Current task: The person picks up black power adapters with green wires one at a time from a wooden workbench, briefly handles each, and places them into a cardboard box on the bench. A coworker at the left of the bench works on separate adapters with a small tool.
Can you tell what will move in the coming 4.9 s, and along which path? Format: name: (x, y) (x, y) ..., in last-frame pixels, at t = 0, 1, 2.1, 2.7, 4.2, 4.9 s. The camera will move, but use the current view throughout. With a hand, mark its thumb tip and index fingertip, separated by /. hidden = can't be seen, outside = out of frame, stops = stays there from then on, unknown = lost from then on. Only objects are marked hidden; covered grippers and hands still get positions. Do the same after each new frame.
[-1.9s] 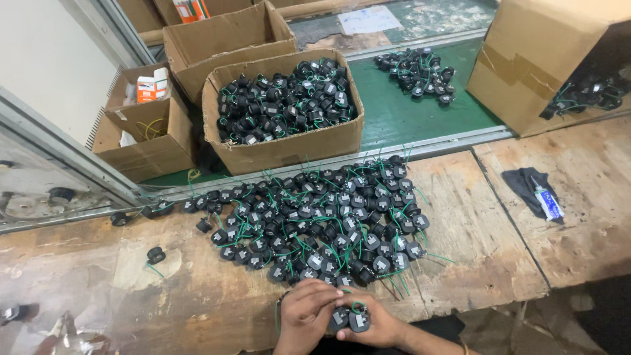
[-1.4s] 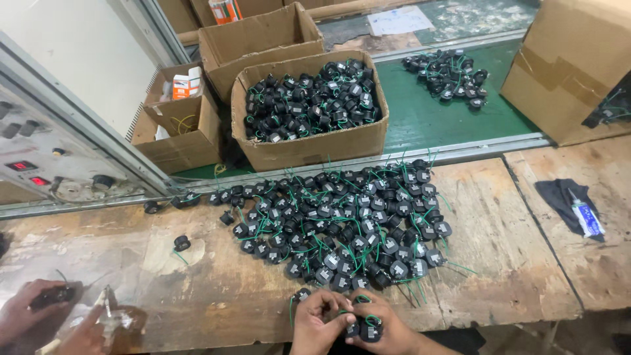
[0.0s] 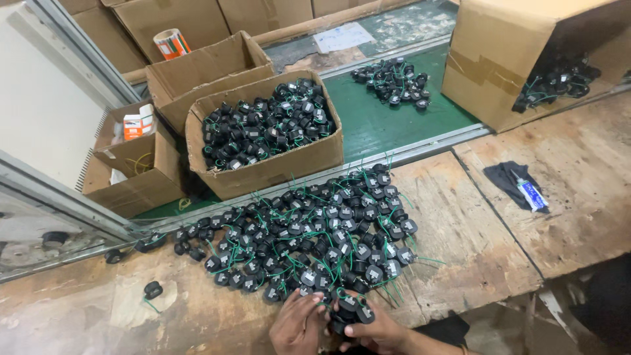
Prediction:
bunch of black adapters with green wires: (351, 311) (363, 322) (352, 292) hidden hidden hidden
left hand: (317, 302)/(316, 295) (336, 319)/(321, 325) (307, 327)/(302, 301) (306, 321)/(292, 291) (347, 333)/(353, 320) (274, 330)/(276, 316)
right hand: (348, 333)/(337, 307) (351, 339)/(339, 312) (342, 320)/(333, 292) (251, 179)/(246, 166) outside/(344, 332) outside/(343, 335)

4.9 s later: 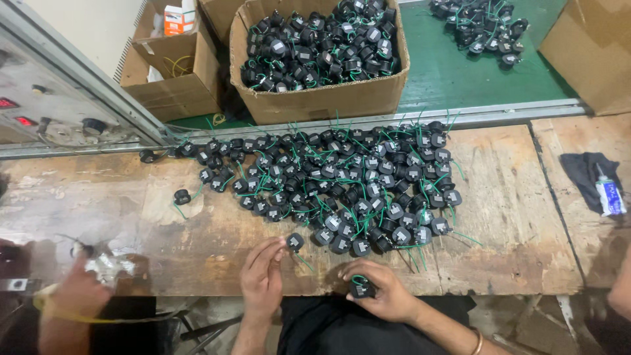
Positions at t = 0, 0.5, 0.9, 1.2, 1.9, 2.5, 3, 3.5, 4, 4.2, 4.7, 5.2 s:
bunch of black adapters with green wires: (361, 287) (363, 277) (367, 279) (358, 290) (365, 283) (359, 284) (357, 280) (372, 282) (372, 289) (376, 286) (368, 285) (367, 285)
black adapter with green wire: (295, 242) (300, 258) (365, 276) (354, 290) (365, 281) hidden hidden hidden hidden hidden hidden hidden
black adapter with green wire: hidden (301, 217) (301, 217) (301, 217) (299, 218) (358, 283) (354, 279) (375, 288) (374, 292) (378, 290) (372, 289) (371, 290)
black adapter with green wire: hidden hidden hidden hidden (274, 215) (274, 215) (274, 215) (277, 213) (347, 285) (357, 286) stops
left hand: (283, 258)/(288, 247) (293, 248)/(298, 243) (345, 276)/(350, 267) (345, 273)/(333, 273) (303, 233)/(305, 224) (346, 272)/(352, 263) (345, 283)/(336, 277) (291, 229)/(287, 218) (343, 271)/(343, 266) (349, 271)/(350, 265) (346, 276)/(334, 272) (353, 275)/(342, 271)
right hand: (346, 298)/(346, 279) (350, 290)/(346, 255) (357, 289)/(352, 271) (349, 301)/(347, 282) (356, 287)/(347, 280) (352, 306)/(347, 268) (348, 296)/(348, 270) (351, 304)/(363, 286) (354, 309)/(350, 265) (355, 305)/(353, 270) (351, 306)/(350, 274) (348, 303)/(350, 276)

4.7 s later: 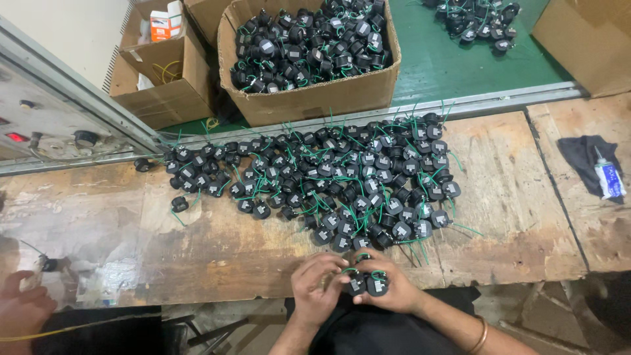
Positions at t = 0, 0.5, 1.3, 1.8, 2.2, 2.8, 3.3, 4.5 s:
bunch of black adapters with green wires: (373, 281) (371, 281) (383, 267) (383, 269) (379, 268) (376, 271) (381, 265) (379, 259)
black adapter with green wire: (355, 284) (356, 281) (380, 262) (375, 265) (374, 263) (374, 264) (382, 257) hidden
black adapter with green wire: (288, 213) (288, 213) (286, 222) (365, 285) (359, 275) (361, 283) (370, 276) hidden
black adapter with green wire: hidden hidden (294, 201) (294, 201) (294, 201) (295, 201) (298, 216) (366, 272)
left hand: (350, 273)/(338, 270) (357, 272)/(346, 268) (287, 224)/(287, 216) (359, 265)/(362, 260) (353, 279)/(345, 273) (288, 223)/(296, 200) (284, 220)/(285, 212) (353, 276)/(351, 268)
right hand: (357, 303)/(355, 271) (354, 300)/(354, 273) (391, 278)/(368, 257) (379, 287)/(361, 251) (366, 286)/(363, 259) (373, 288)/(361, 264) (383, 276)/(371, 253) (377, 266)/(376, 241)

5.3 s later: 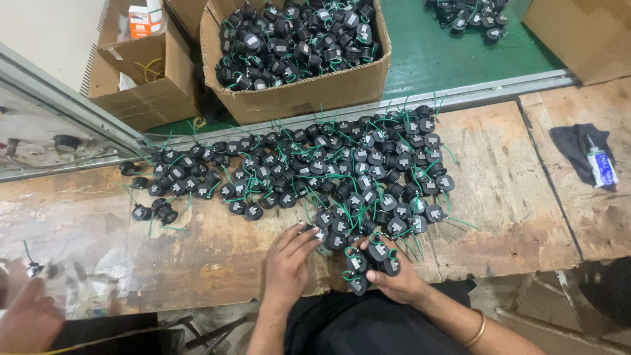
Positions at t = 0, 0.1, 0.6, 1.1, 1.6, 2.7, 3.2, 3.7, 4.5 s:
bunch of black adapters with green wires: (370, 263) (370, 263) (365, 262) (365, 261) (370, 260) (374, 258) (375, 265) (380, 185) hidden
black adapter with green wire: (319, 235) (311, 237) (295, 229) (302, 225) stops
black adapter with green wire: (304, 229) (296, 232) (285, 234) (274, 237) (350, 258) (364, 264) hidden hidden hidden
left hand: (306, 250)/(317, 241) (299, 248)/(310, 240) (297, 246)/(299, 237) (277, 238)/(275, 231) (360, 258)/(354, 248) (360, 279)/(354, 269) (352, 259)/(333, 250) (303, 233)/(296, 229) (305, 224)/(301, 222)
right hand: (369, 276)/(365, 248) (368, 274)/(361, 246) (370, 272)/(355, 243) (371, 273)/(356, 242) (373, 278)/(358, 230) (375, 276)/(360, 239) (381, 285)/(363, 244) (393, 194)/(373, 158) (325, 121)/(313, 106)

